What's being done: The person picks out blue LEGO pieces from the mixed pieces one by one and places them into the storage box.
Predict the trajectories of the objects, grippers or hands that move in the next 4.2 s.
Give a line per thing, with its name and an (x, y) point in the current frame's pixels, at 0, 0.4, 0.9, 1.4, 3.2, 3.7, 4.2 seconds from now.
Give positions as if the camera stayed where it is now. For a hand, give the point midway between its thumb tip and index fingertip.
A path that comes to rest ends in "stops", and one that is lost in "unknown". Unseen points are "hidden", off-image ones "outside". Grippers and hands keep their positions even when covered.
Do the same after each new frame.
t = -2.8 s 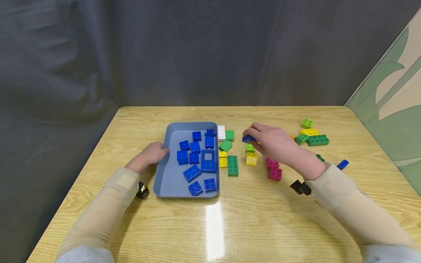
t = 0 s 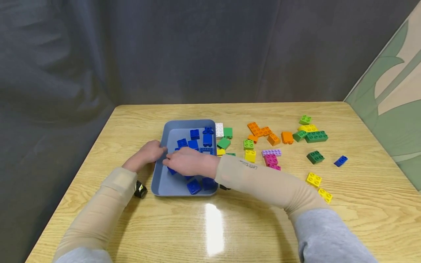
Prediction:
small narrow blue LEGO piece: (341, 161) (341, 161) (341, 161) (341, 161) hidden hidden (336, 152)
right hand: (174, 167) (189, 166) (224, 153) (260, 141) unknown

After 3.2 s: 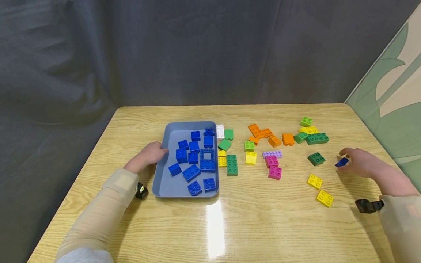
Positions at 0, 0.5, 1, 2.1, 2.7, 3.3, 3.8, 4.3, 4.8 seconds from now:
small narrow blue LEGO piece: hidden hidden (337, 154) (278, 138) (240, 148) (197, 168) (180, 184) stops

